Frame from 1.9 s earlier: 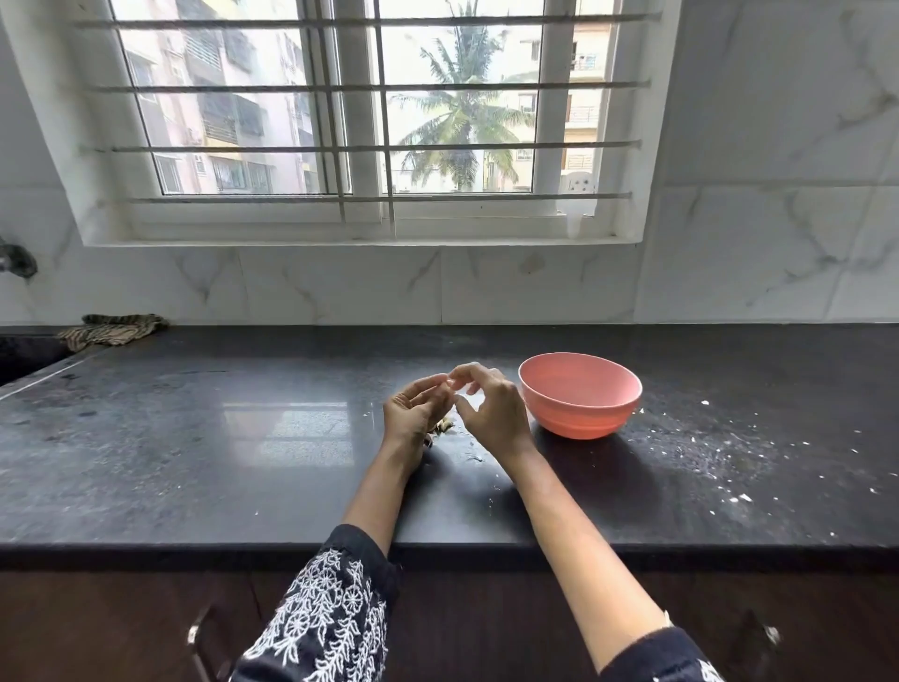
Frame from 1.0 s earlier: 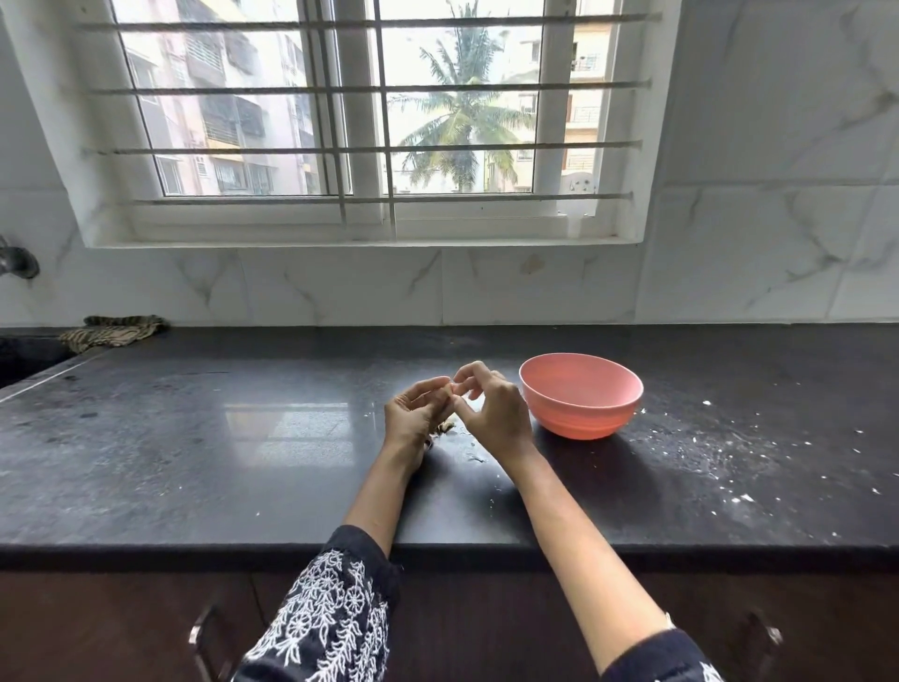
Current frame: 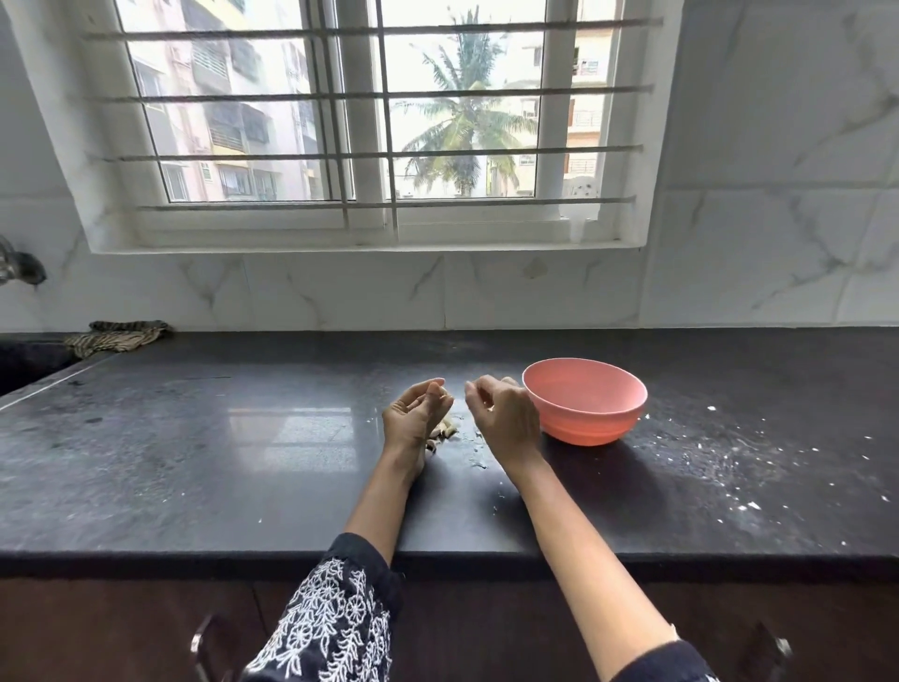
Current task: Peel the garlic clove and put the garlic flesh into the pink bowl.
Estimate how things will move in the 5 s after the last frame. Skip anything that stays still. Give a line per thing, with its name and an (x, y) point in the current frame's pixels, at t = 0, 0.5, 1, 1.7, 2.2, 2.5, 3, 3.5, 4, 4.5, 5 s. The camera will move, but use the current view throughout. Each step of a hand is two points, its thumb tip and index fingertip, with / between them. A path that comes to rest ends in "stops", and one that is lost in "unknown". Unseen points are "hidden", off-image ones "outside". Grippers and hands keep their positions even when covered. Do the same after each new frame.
small garlic clove: (438, 385) (445, 388) (448, 390) (450, 390) (461, 396) (465, 398) (457, 393) (454, 372) (557, 358) (584, 391) hidden
left hand: (440, 387)/(442, 385) (451, 384)/(449, 389) (444, 390)/(451, 393) (451, 391)/(457, 391) (458, 396)/(460, 391) (467, 402)/(467, 396) (459, 398)/(453, 400) (458, 378)/(456, 377) (516, 362)/(518, 387) (536, 407)/(533, 378) (546, 382)/(538, 394)
right hand: (469, 382)/(471, 400) (442, 400)/(447, 387) (445, 403)/(454, 403) (455, 388)/(451, 386) (469, 390)/(472, 400) (477, 392)/(470, 398) (456, 390)/(458, 396) (448, 367)/(451, 370) (560, 369)/(553, 355) (588, 394)/(579, 386) (597, 389)/(575, 391)

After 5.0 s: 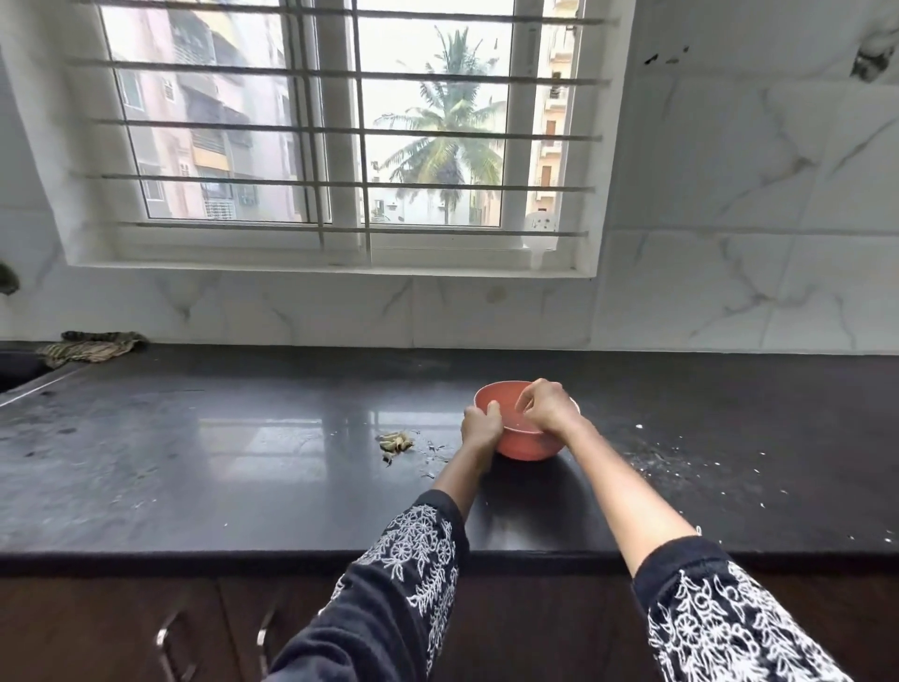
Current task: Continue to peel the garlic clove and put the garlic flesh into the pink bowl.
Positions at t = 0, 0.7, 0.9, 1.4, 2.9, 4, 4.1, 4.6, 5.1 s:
small garlic clove: hidden (398, 447) (398, 442) (423, 409) stops
left hand: (491, 404)/(487, 414) (392, 450)/(390, 438) (393, 440)/(394, 432) (432, 469)/(426, 459) (418, 411)/(421, 407) stops
right hand: (535, 411)/(517, 412) (415, 447)/(405, 445) (408, 443)/(403, 440) (428, 413)/(424, 412) (422, 411)/(425, 410) (424, 417)/(418, 415) (423, 418)/(417, 417) (422, 414)/(418, 415) (422, 406)/(418, 409)

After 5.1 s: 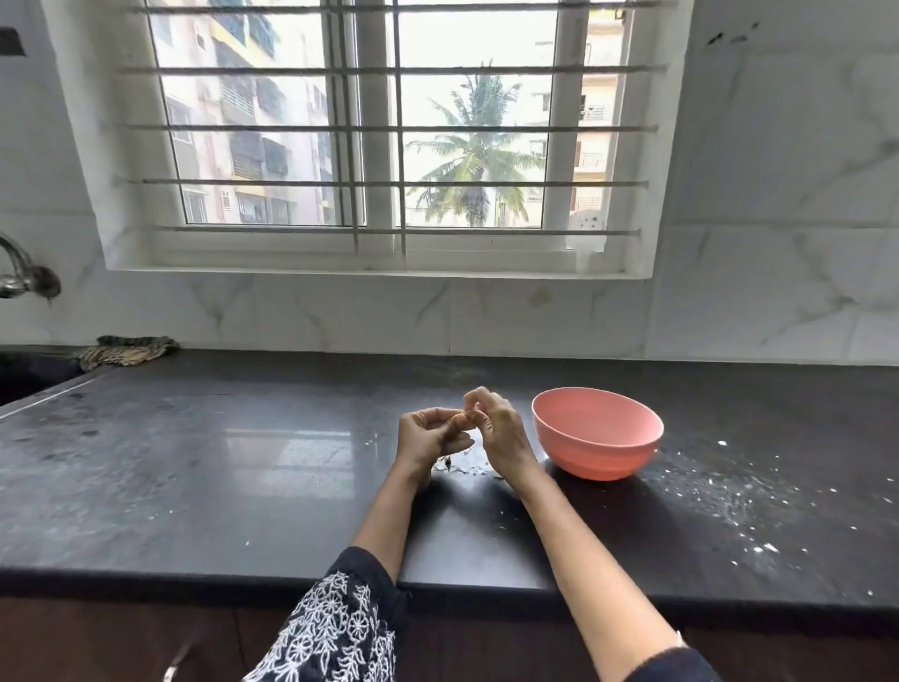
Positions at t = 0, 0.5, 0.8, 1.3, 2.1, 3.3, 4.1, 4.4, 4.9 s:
small garlic clove: (465, 418) (445, 405) (447, 404) (448, 406) (464, 416) stops
left hand: (466, 420)/(466, 419) (445, 404)/(449, 404) (446, 404)/(449, 403) (452, 407)/(452, 405) (461, 419)/(458, 420) (459, 413)/(461, 411) (461, 422)/(458, 420) (459, 423)/(459, 419) (469, 416)/(466, 415)

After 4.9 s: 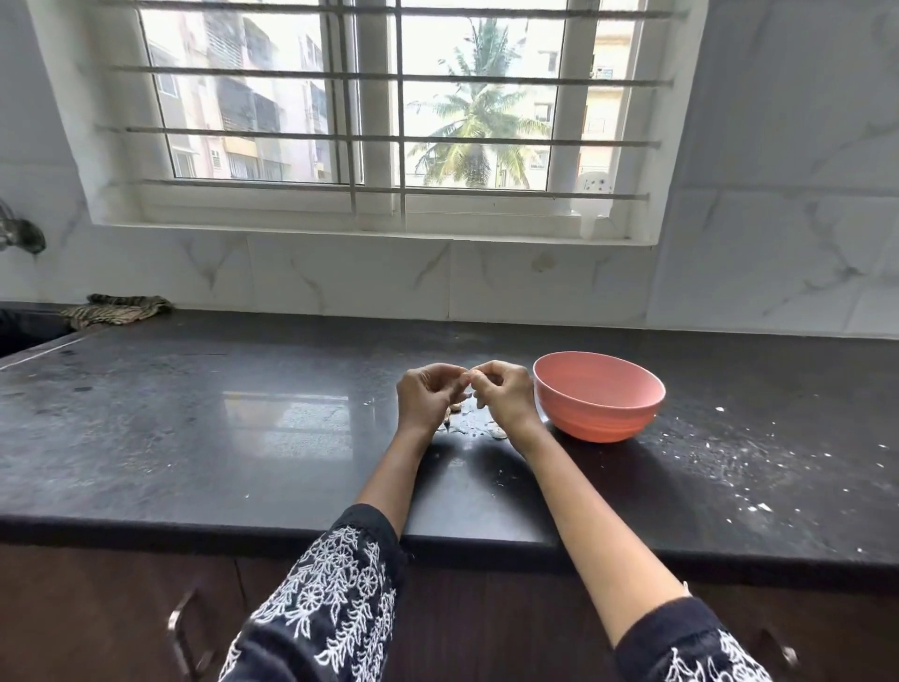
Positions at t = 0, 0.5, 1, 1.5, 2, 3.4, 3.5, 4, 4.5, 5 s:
small garlic clove: (466, 374) (450, 365) (450, 366) (460, 375) (461, 377) (463, 376) (465, 377) (467, 381) (458, 374) (448, 367)
left hand: (469, 380)/(466, 379) (444, 364)/(451, 364) (444, 365)/(453, 365) (452, 383)/(467, 387) (446, 384)/(467, 381) (461, 374)/(469, 379) (461, 377)/(470, 381) (461, 383)/(473, 387) (455, 374)/(464, 378) (446, 364)/(456, 367)
right hand: (472, 376)/(467, 380) (480, 387)/(471, 380) (485, 388)/(470, 375) (466, 376)/(459, 379) (467, 376)/(468, 379) (468, 371)/(463, 374) (471, 373)/(466, 375) (475, 376)/(471, 379) (466, 377)/(463, 382) (492, 382)/(469, 379)

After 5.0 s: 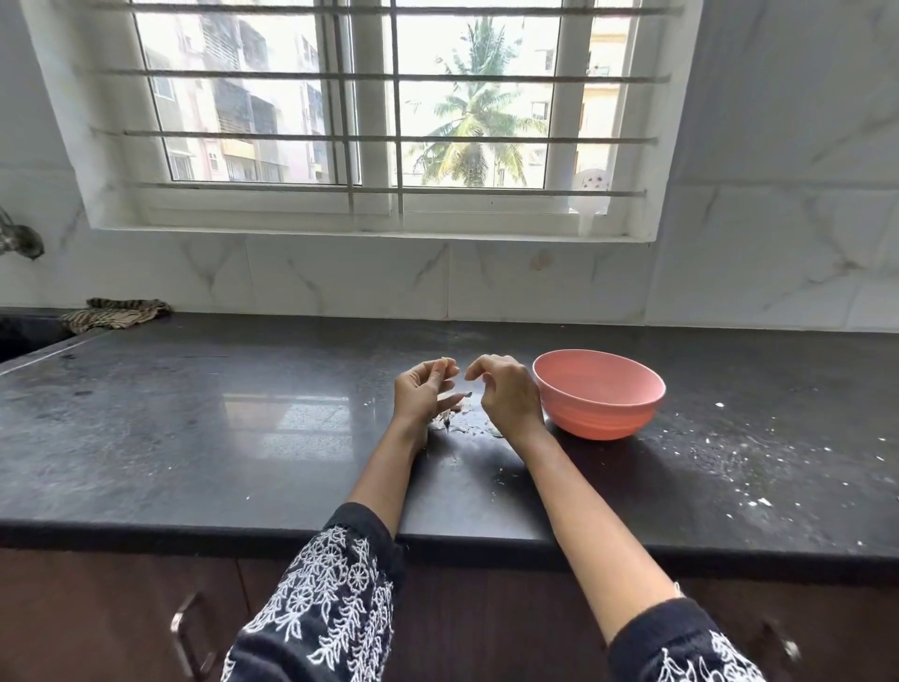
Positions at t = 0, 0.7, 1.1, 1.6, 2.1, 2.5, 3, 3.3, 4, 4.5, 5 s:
small garlic clove: (448, 366) (465, 370) (468, 371) (467, 372) (461, 368) (443, 356) (441, 357) (458, 367) (463, 374) (464, 367) (466, 367)
left hand: (446, 363)/(456, 365) (465, 374)/(463, 374) (466, 377)/(464, 374) (458, 375)/(462, 375) (457, 369)/(463, 369) (439, 354)/(449, 353) (437, 353)/(453, 355) (457, 364)/(467, 367) (463, 375)/(471, 377) (465, 368)/(467, 370) (464, 372)/(467, 368)
right hand: (492, 380)/(469, 378) (469, 370)/(465, 376) (474, 371)/(471, 378) (473, 374)/(466, 379) (467, 372)/(464, 378) (479, 374)/(469, 379) (490, 381)/(474, 379) (464, 364)/(458, 356) (466, 373)/(466, 369) (465, 364)/(462, 365) (493, 344)/(476, 358)

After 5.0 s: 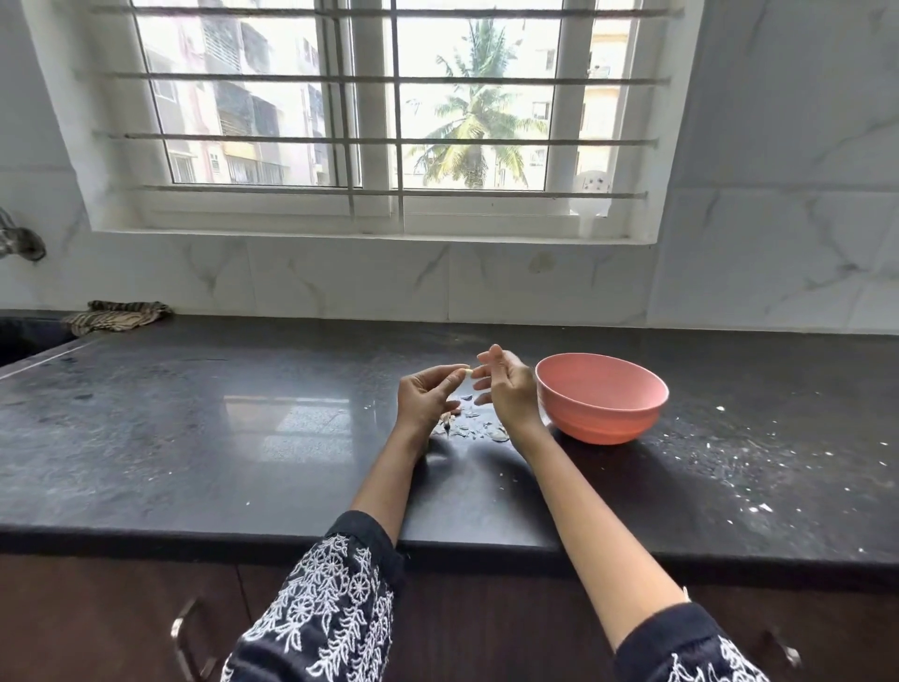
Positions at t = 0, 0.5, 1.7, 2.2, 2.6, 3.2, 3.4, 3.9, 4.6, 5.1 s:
small garlic clove: (466, 370) (467, 376) (459, 374) (505, 325) (582, 344) (589, 397) hidden hidden hidden hidden
small garlic clove: hidden hidden hidden hidden hidden hidden hidden hidden (444, 401) (447, 381)
left hand: (464, 375)/(467, 371) (443, 368)/(441, 369) (417, 371)/(425, 370) (468, 354)/(450, 350) (543, 377)/(540, 375) (532, 386)/(536, 366) (541, 377)/(544, 374) (459, 391)/(464, 377) (439, 399)/(440, 397) (442, 388)/(445, 375)
right hand: (493, 347)/(476, 361) (474, 374)/(467, 370) (462, 379)/(451, 372) (504, 323)/(511, 328) (583, 347)/(577, 342) (616, 401)/(583, 403) (597, 395)/(588, 395) (518, 346)/(520, 351) (451, 398)/(448, 395) (453, 386)/(455, 383)

